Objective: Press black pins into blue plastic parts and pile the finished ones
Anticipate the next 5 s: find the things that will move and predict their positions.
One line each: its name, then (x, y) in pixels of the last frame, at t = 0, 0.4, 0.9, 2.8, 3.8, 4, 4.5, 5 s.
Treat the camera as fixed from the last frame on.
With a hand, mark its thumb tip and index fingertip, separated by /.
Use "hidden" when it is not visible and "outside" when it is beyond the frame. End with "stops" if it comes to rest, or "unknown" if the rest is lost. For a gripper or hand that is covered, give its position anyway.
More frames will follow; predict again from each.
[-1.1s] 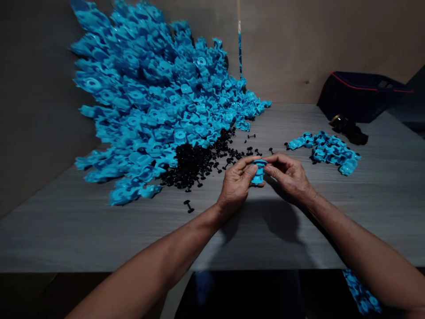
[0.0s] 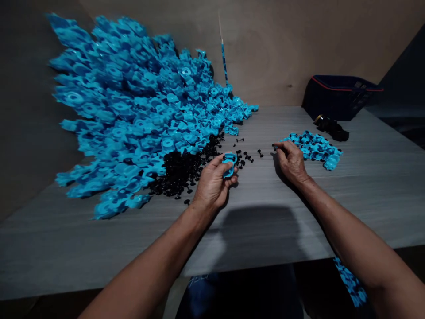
blue plastic part: (229, 164) (235, 163) (254, 185) (274, 216) (272, 214) (276, 210) (272, 207) (195, 211)
left hand: (237, 165)/(231, 157) (240, 167)/(232, 158) (256, 188)/(260, 184) (278, 223)/(275, 220) (271, 201)/(267, 205) (279, 216)/(278, 213) (277, 210)/(281, 208) (202, 206)/(201, 210)
right hand: (279, 148)/(273, 147) (273, 156)/(266, 154) (300, 158)/(295, 159) (233, 148)/(232, 148) (172, 166)/(168, 172) (240, 142)/(241, 145) (242, 152)/(244, 155) (253, 145)/(250, 143)

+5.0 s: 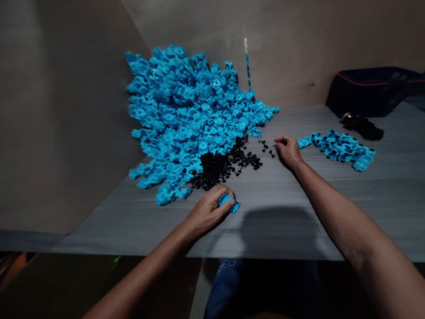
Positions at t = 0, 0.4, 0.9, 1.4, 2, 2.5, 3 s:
blue plastic part: (228, 203) (257, 167) (276, 175) (292, 190) (263, 166) (280, 177) (279, 174)
left hand: (234, 199)/(233, 203) (264, 164)/(261, 163) (280, 177)/(276, 167) (296, 193)/(294, 192) (265, 166)/(266, 167) (285, 176)/(283, 174) (284, 173)/(284, 174)
right hand: (276, 145)/(272, 143) (279, 145)/(278, 144) (287, 138)/(281, 137) (259, 141)/(255, 141) (279, 147)/(283, 144) (269, 118)/(270, 118) (257, 143)/(255, 143)

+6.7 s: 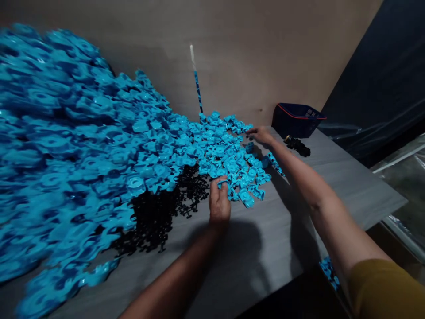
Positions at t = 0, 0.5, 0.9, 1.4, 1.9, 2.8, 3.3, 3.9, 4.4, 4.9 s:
blue plastic part: (224, 185) (221, 184) (221, 185) (202, 192) (205, 197) (230, 203) (235, 206) stops
black pin: hidden (269, 142) (260, 148) (265, 159) (237, 206) (237, 205) hidden hidden hidden hidden
left hand: (224, 183)/(225, 179) (223, 182)/(227, 181) (223, 182)/(227, 182) (200, 184)/(201, 183) (213, 195)/(199, 195) (238, 207)/(230, 196) (242, 209)/(236, 195) (232, 205)/(236, 196) (237, 206)/(237, 198) (237, 206)/(238, 199)
right hand: (248, 136)/(245, 134) (270, 141)/(269, 138) (262, 146)/(261, 145) (262, 163)/(263, 157) (241, 210)/(241, 211) (240, 207)/(239, 205) (239, 208)/(240, 208) (241, 206)/(242, 208) (242, 207)/(244, 207) (242, 211)/(238, 202)

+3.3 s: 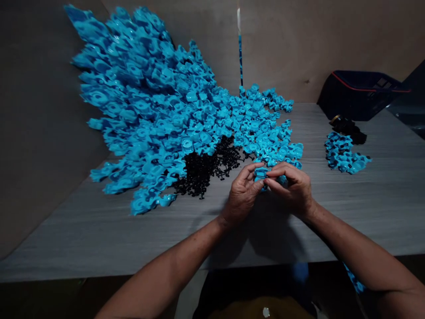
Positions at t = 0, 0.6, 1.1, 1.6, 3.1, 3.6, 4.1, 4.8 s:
blue plastic part: (261, 175) (260, 179) (260, 177) (259, 178) (219, 149) (221, 150) (224, 150) (234, 164)
left hand: (268, 180)/(264, 167) (259, 173)/(264, 167) (263, 175)/(264, 169) (263, 175)/(265, 171) (212, 143)/(210, 147) unknown
right hand: (265, 179)/(266, 179) (267, 178)/(268, 180) (268, 179)/(270, 178) (267, 181)/(265, 174) (262, 162)/(254, 159) (253, 167)/(252, 171) (243, 171)/(236, 168) (259, 186)/(251, 185)

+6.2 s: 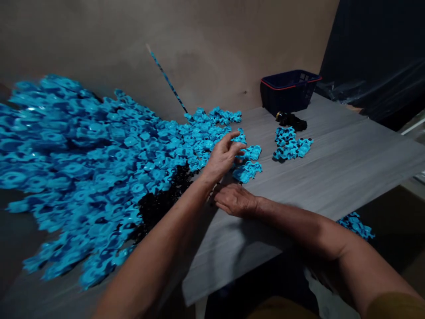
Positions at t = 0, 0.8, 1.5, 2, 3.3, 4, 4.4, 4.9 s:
blue plastic part: hidden (217, 148) (206, 190) (211, 187) (212, 190) (208, 191) (213, 191) (207, 193)
black pin: hidden (211, 206) (216, 183) (212, 192) hidden hidden hidden hidden
left hand: (247, 144)/(244, 134) (218, 149)/(215, 145) (210, 189)/(207, 183) (219, 191)/(216, 178) (213, 195)/(214, 179) (207, 192)/(210, 182) (213, 194)/(215, 183) (201, 186)/(204, 183)
right hand: (214, 204)/(214, 204) (213, 209)/(213, 209) (218, 184)/(223, 180) (215, 192)/(215, 192) (215, 190)/(216, 190) (213, 191)/(212, 184) (215, 193)/(218, 184) (220, 182)/(222, 175)

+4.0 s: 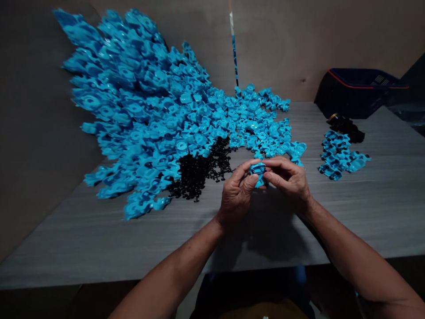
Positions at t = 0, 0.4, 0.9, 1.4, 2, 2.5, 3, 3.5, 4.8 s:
blue plastic part: (258, 172) (259, 174) (250, 172) (238, 164) (241, 167) (251, 170) (255, 174) stops
black pin: hidden hidden (265, 179) (263, 175) (261, 172) (258, 175) hidden hidden hidden
left hand: (262, 174)/(261, 163) (262, 177)/(263, 166) (249, 164)/(247, 162) (240, 165)/(233, 156) (249, 165)/(242, 160) (258, 174)/(252, 161) (262, 178)/(261, 166) (255, 170)/(261, 165) (254, 173)/(256, 164)
right hand: (263, 174)/(262, 166) (264, 177)/(263, 168) (268, 167)/(268, 160) (264, 182)/(264, 184) (266, 179)/(263, 183) (262, 178)/(262, 177) (263, 178)/(258, 181) (264, 179)/(259, 182) (261, 180)/(261, 162)

